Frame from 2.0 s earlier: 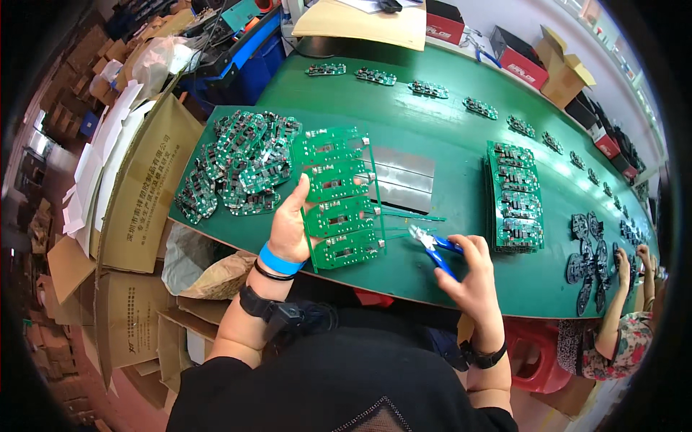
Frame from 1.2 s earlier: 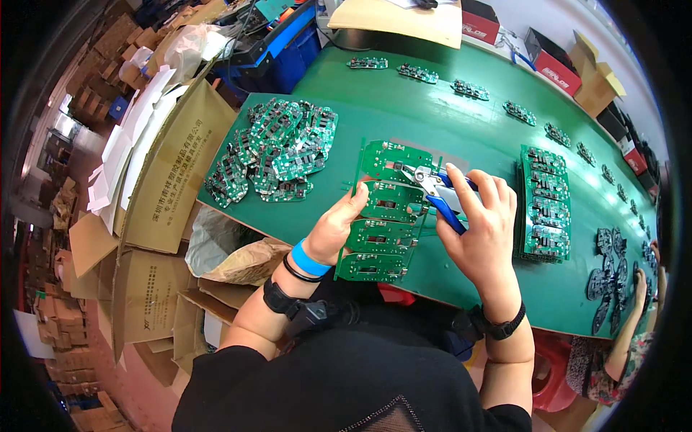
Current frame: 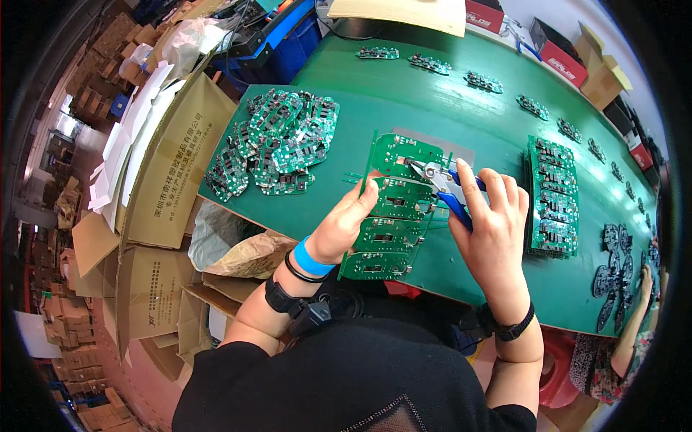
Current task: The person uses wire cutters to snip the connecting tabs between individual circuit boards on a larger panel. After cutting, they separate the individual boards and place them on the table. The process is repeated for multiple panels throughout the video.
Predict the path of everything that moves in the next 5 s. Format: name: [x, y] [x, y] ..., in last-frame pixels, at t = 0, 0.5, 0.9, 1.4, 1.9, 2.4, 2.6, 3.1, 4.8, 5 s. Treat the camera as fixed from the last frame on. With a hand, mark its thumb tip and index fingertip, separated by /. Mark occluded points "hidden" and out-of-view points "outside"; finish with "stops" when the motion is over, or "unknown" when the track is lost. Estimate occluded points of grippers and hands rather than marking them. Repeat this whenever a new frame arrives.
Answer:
blue-handled wire cutters: [446, 185] [450, 180] [439, 181] [441, 183] [452, 181] [444, 200] [443, 203] [428, 204] stops
green circuit board panel: [394, 206] [387, 207] [391, 209] [391, 210] [381, 206] [369, 206] [371, 205] [387, 196] stops
left hand: [374, 179]/[400, 168] [359, 174]/[392, 168] [362, 177]/[395, 167] [365, 179]/[395, 167] [351, 173]/[390, 167] [329, 165]/[385, 160] [330, 163]/[387, 159] [348, 161]/[392, 159] [354, 159]/[392, 152] unknown
right hand: [457, 216]/[463, 165] [459, 212]/[466, 166] [452, 213]/[459, 164] [452, 215]/[459, 167] [466, 212]/[472, 170] [452, 228]/[460, 188] [451, 229]/[460, 188] [441, 232]/[445, 184] [447, 230]/[446, 180] [447, 230]/[446, 181]

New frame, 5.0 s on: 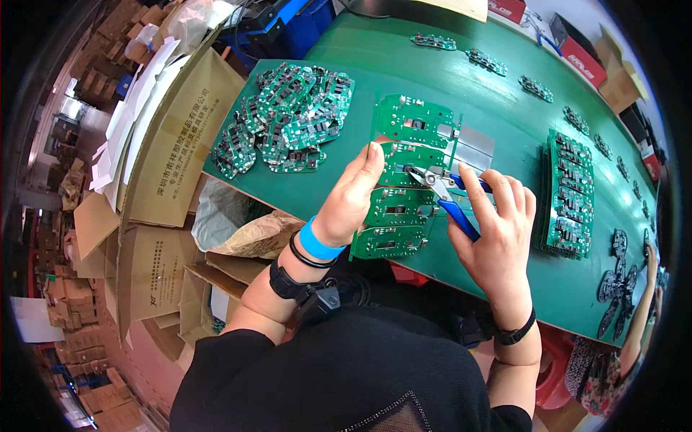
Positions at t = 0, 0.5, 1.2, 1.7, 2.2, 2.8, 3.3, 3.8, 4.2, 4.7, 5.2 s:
blue-handled wire cutters: [447, 189] [446, 191] [446, 192] [466, 189] [482, 198] [436, 208] [442, 204] [468, 185] [474, 185] [434, 227] [433, 225]
green circuit board panel: [405, 177] [404, 178] [401, 178] [384, 189] [396, 169] [400, 163] [397, 160] [384, 183] [390, 174] [391, 147] [393, 145]
right hand: [462, 219]/[465, 167] [455, 221]/[464, 167] [462, 219]/[461, 171] [470, 214]/[481, 175] [483, 222]/[500, 178] [450, 238]/[454, 188] [449, 232]/[454, 185] [473, 207]/[483, 172] [476, 207]/[493, 171] [450, 255]/[450, 205] [454, 252]/[449, 203]

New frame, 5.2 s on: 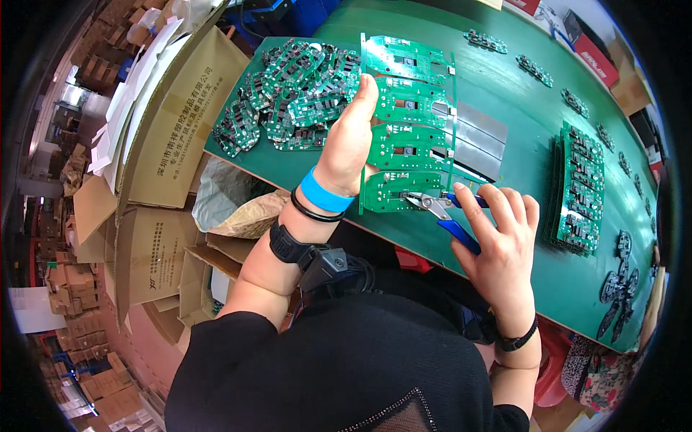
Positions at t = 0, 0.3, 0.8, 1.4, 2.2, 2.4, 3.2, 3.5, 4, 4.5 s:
blue-handled wire cutters: [444, 211] [446, 209] [445, 206] [456, 204] [479, 201] [486, 233] [495, 231] stops
green circuit board panel: [407, 125] [406, 124] [405, 122] [401, 127] [395, 178] [399, 181] [447, 91] [475, 90] [479, 109] [481, 110]
right hand: [465, 239]/[462, 188] [467, 237]/[463, 183] [463, 232]/[461, 182] [464, 229]/[471, 183] [478, 227]/[501, 182] [490, 258]/[509, 216] [474, 196]/[477, 196] [452, 188]/[455, 190] [459, 186]/[459, 186] [474, 181]/[471, 171]

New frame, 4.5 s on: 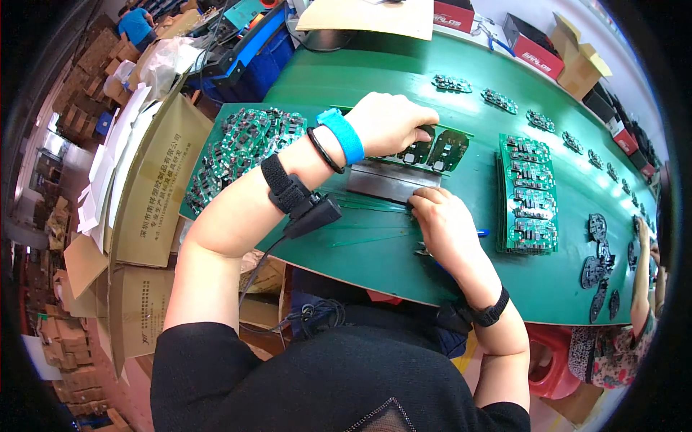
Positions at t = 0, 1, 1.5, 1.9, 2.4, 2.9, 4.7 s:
green circuit board panel: [413, 146] [393, 131] [368, 117] [387, 152] [405, 151] hidden hidden
small green circuit board: hidden hidden hidden hidden hidden [415, 137] [428, 146]
small green circuit board: hidden hidden hidden hidden hidden [439, 152] [453, 192]
left hand: [428, 139]/[429, 123] [417, 109]/[407, 111] [382, 84]/[379, 94] [400, 105]/[397, 135] [386, 156]/[391, 148] [396, 110]/[387, 112] [432, 150]/[450, 135]
right hand: [418, 212]/[414, 203] [443, 186]/[449, 170] [448, 207]/[451, 177] [438, 158]/[440, 146] [433, 159]/[436, 142] [425, 119]/[432, 118] [449, 168]/[457, 161]

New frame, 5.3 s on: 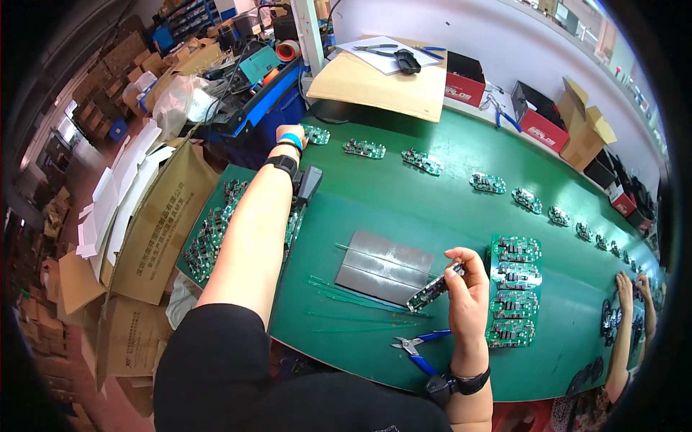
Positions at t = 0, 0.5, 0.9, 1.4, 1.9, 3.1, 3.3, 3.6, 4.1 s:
blue-handled wire cutters: [414, 347] [414, 347] [414, 347] [414, 347] [414, 347] [426, 318] [388, 300] stops
green circuit board panel: [515, 291] [515, 291] [515, 291] [515, 291] [519, 284] [323, 291] [322, 301] [336, 313] [337, 314]
small green circuit board: [315, 135] [308, 156] stops
small green circuit board: [435, 288] [421, 288] [271, 226] [262, 256] stops
left hand: [301, 130]/[300, 129] [404, 290]/[420, 260] [269, 228]/[275, 199] [247, 221]/[242, 203] [360, 292]/[365, 285] [286, 253]/[340, 254] [297, 269]/[346, 270] [316, 289]/[346, 274] [318, 294]/[345, 274]
right hand: [444, 272]/[446, 254] [428, 268]/[433, 251] [435, 266]/[434, 256] [448, 301]/[454, 288] [500, 305]/[543, 264] [419, 335]/[420, 302] [403, 317]/[404, 274] [399, 311]/[400, 269] [402, 314]/[405, 274]

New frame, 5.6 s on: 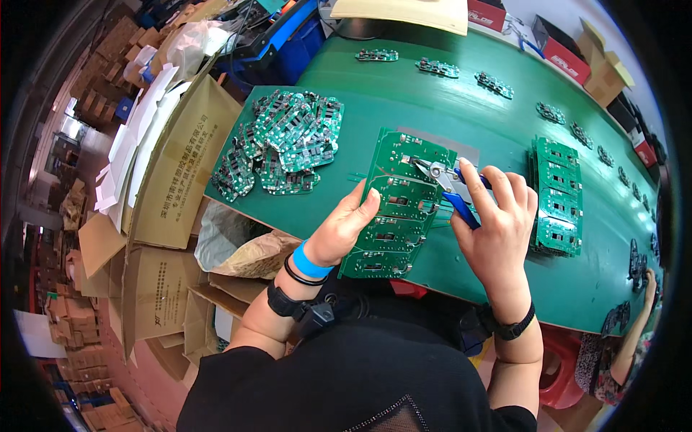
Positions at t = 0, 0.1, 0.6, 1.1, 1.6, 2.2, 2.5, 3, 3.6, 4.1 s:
blue-handled wire cutters: [450, 184] [450, 183] [453, 202] [453, 204] [435, 202] [436, 202] [439, 205] [463, 197] [470, 197] [423, 218]
green circuit board panel: [397, 204] [397, 204] [368, 200] [379, 198] [396, 192] [397, 191] [394, 195] [378, 200] [383, 187] [388, 178]
left hand: [377, 190]/[399, 171] [375, 188]/[398, 171] [333, 167]/[383, 162] [335, 165]/[385, 160] [363, 168]/[394, 159] [365, 167]/[389, 155] [364, 164]/[397, 160] [340, 158]/[392, 157] [335, 151]/[390, 152] [344, 146]/[379, 137]
right hand: [466, 212]/[465, 164] [460, 213]/[463, 167] [460, 226]/[465, 186] [464, 226]/[470, 184] [449, 230]/[453, 182] [451, 225]/[450, 180] [462, 225]/[450, 184] [477, 224]/[479, 182] [476, 222]/[486, 178] [441, 242]/[438, 196]

